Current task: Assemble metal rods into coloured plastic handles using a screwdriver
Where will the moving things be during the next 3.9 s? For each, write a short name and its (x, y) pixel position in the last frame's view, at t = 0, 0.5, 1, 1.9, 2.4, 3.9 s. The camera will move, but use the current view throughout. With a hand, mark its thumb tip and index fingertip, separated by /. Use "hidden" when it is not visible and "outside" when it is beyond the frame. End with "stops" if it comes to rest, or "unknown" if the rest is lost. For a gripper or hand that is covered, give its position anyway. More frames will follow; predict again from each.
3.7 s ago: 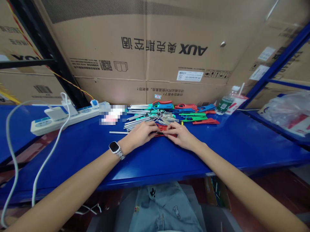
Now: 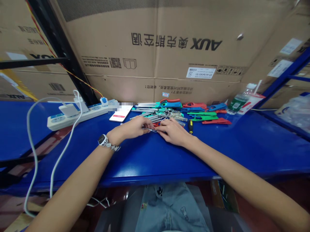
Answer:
red plastic handle: (158, 126) (161, 126) (166, 126) (165, 129) stops
metal rod with wires: (148, 129) (150, 129) (152, 127) (125, 133) (124, 133) hidden
left hand: (150, 130)/(153, 130) (153, 130)/(156, 130) (157, 128)/(157, 130) (161, 133)/(162, 133) (160, 131)/(159, 133) (159, 130)/(160, 134)
right hand: (158, 131)/(155, 132) (159, 132)/(157, 131) (164, 130)/(162, 125) (166, 132)/(163, 135) (167, 134)/(161, 134) (164, 133)/(162, 134)

